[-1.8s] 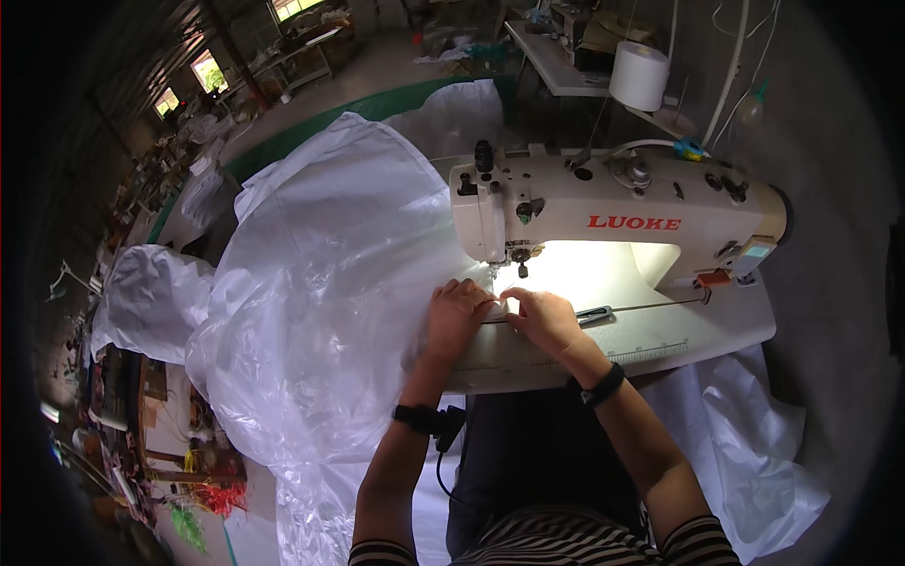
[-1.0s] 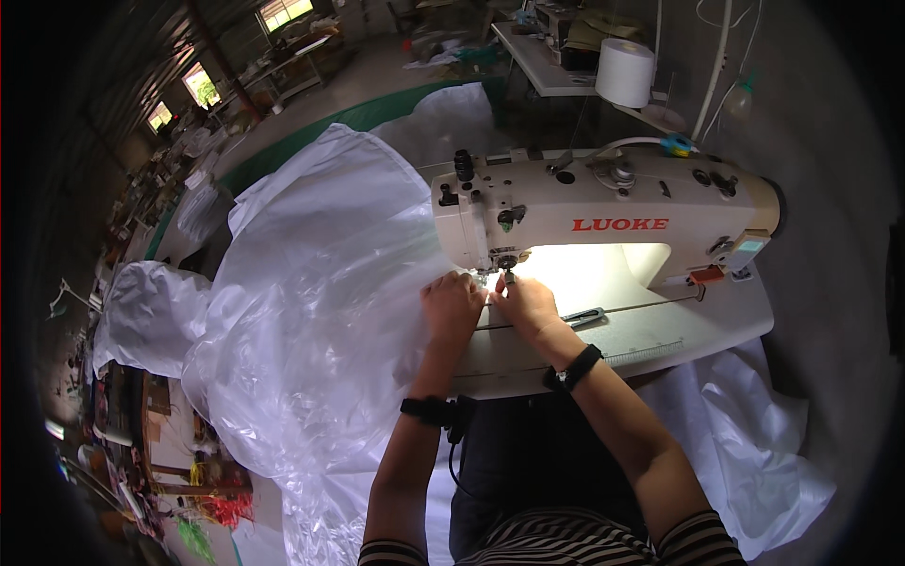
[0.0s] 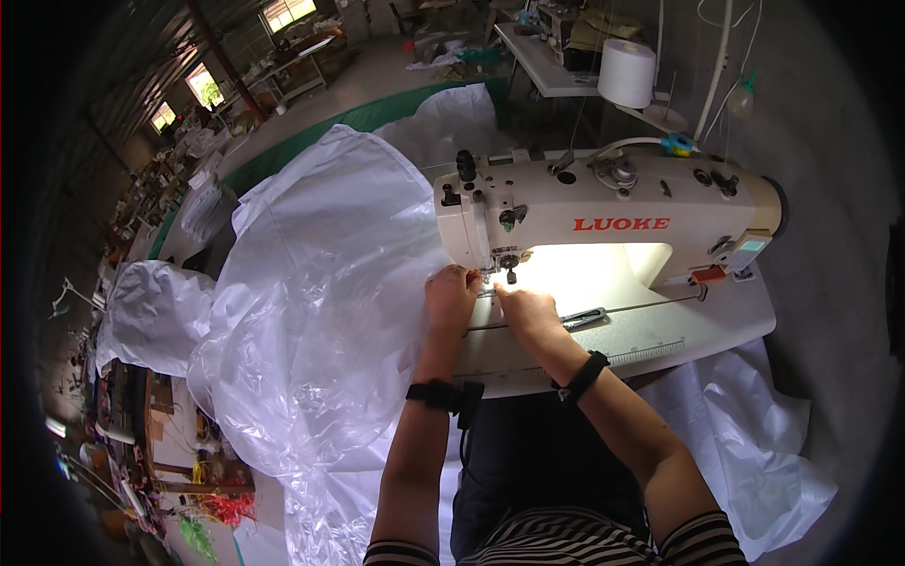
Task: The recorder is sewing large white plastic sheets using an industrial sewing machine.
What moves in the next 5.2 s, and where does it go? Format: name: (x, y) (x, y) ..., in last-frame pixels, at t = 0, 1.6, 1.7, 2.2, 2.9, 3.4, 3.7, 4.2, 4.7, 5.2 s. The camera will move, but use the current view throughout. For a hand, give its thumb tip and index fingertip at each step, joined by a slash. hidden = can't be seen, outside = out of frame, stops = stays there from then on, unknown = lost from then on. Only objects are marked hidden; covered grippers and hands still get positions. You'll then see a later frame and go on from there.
large white plastic sheet: (328, 304) (353, 355) (348, 351) (354, 345) (343, 361) (337, 377) (340, 370) (351, 351) (351, 362) (346, 358)
left hand: (477, 278)/(470, 278) (377, 409)/(371, 382) (405, 373)/(391, 337) (366, 407)/(352, 369) (339, 474)/(337, 468) (311, 516)/(280, 496) (405, 543)/(393, 526) (461, 499)/(460, 494) (534, 509)/(535, 505) (471, 393)/(468, 366)
right hand: (511, 303)/(497, 283) (486, 440)/(473, 435) (506, 427)/(479, 426) (524, 459)/(517, 456) (446, 478)/(437, 474) (475, 484)/(469, 481) (510, 479)/(504, 469) (519, 448)/(517, 437) (530, 438)/(545, 401) (528, 445)/(523, 408)

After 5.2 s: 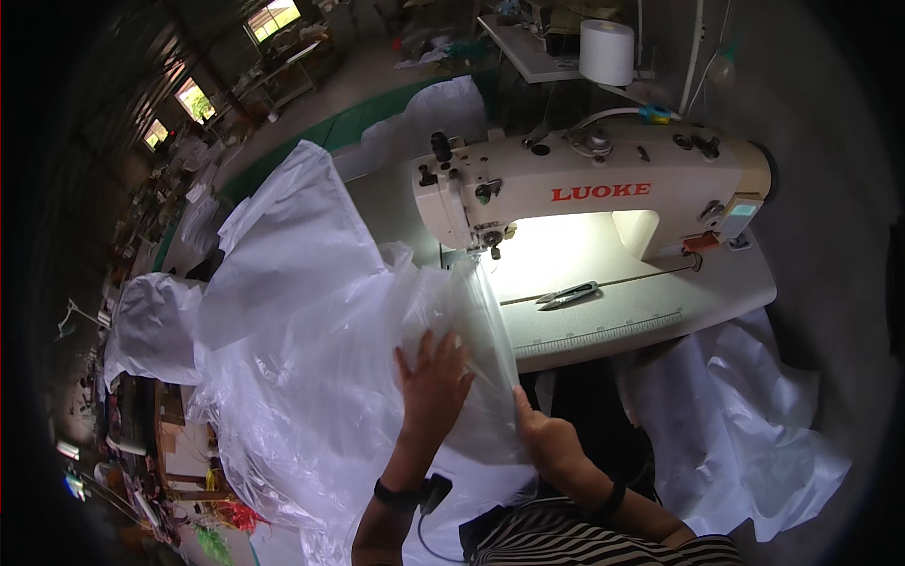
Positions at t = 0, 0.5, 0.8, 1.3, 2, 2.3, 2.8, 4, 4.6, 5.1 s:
large white plastic sheet: (344, 347) (341, 343) (339, 341) (347, 341) (358, 352) (360, 354) (364, 357) (366, 355) (353, 349) (342, 340)
left hand: (469, 375)/(464, 348) (435, 318)/(431, 288) (418, 289)/(415, 264) (373, 354)/(357, 326) (428, 405)/(423, 373) (474, 443)/(462, 411) (489, 457)/(468, 430) (538, 458)/(536, 458) (421, 372)/(411, 338) (397, 306)/(386, 280)
right hand: (529, 426)/(522, 388) (502, 359)/(499, 330) (487, 328)/(493, 307) (470, 459)/(467, 446) (536, 463)/(533, 462) (552, 456)/(545, 455) (553, 451)/(546, 445) (545, 438)/(542, 419) (524, 442)/(517, 403) (493, 354)/(489, 321)

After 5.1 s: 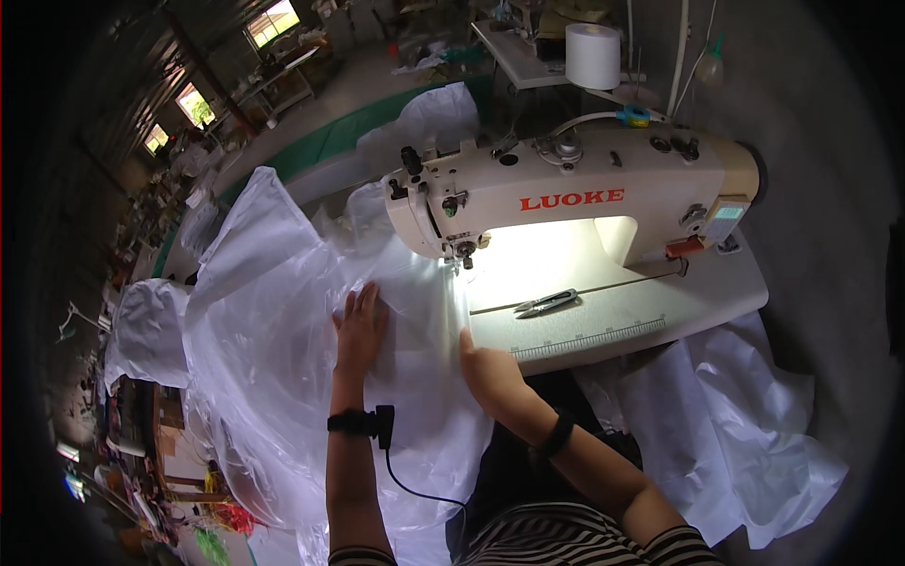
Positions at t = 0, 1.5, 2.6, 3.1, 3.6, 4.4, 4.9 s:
large white plastic sheet: (328, 347) (345, 358) (338, 333) (343, 341) (351, 342) (319, 348) (315, 326)
left hand: (382, 314)/(372, 288) (365, 373)/(353, 345) (375, 294)/(355, 274) (352, 360)/(332, 335) (387, 439)/(382, 407) (344, 460)/(331, 431) (264, 357)/(243, 350)
right hand: (474, 361)/(470, 329) (512, 438)/(514, 408) (476, 364)/(472, 333) (493, 435)/(486, 424) (513, 448)/(510, 447) (531, 439)/(528, 440) (534, 433)/(531, 429)

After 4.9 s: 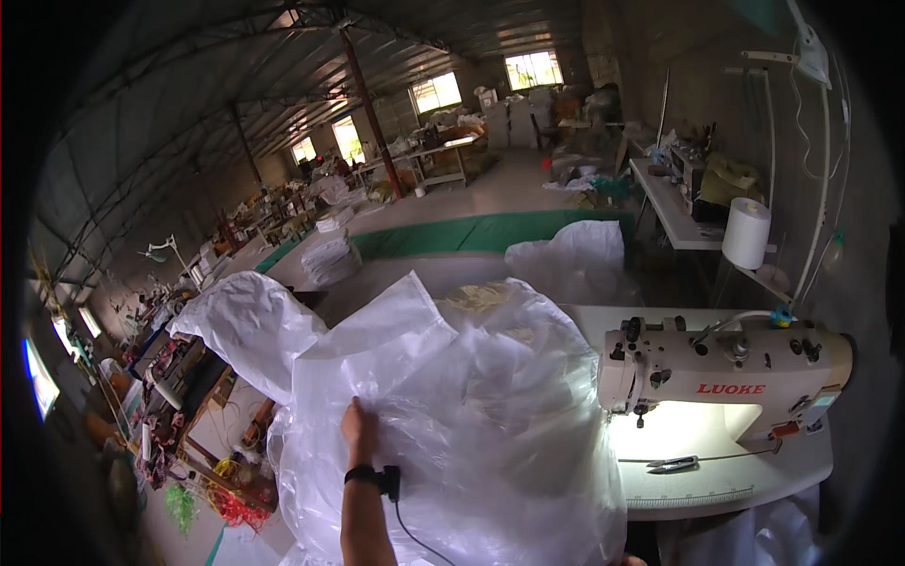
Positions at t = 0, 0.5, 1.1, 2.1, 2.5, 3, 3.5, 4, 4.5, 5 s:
large white plastic sheet: (445, 417) (456, 466) (472, 461) (486, 464) (478, 444) (485, 433) (491, 439) stops
left hand: (369, 415)/(349, 399) (255, 420)/(227, 398) (523, 515)/(516, 493) (512, 479)/(505, 448) (512, 417)/(505, 393) (494, 453)/(498, 424) (549, 516)/(563, 484) (511, 474)/(517, 446) (593, 493)/(598, 475) (596, 451)/(592, 449)
right hand: outside/(606, 564) outside outside (592, 542)/(597, 511) (595, 491)/(601, 462) (616, 506)/(619, 481) (614, 513)/(624, 489) (612, 497)/(620, 470) (613, 490)/(616, 482) (615, 504)/(621, 477)

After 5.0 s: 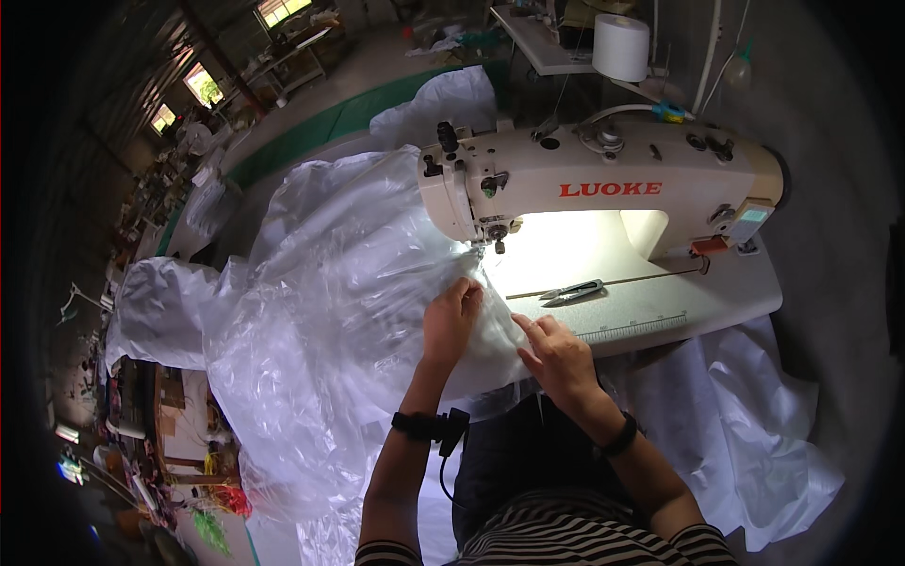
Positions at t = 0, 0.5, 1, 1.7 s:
left hand: (479, 295)/(476, 293) (495, 323)/(492, 319) (494, 338)/(501, 329) (488, 316)/(490, 304)
right hand: (520, 351)/(515, 319) (504, 332)/(506, 302) (514, 342)/(521, 322) (516, 335)/(513, 317)

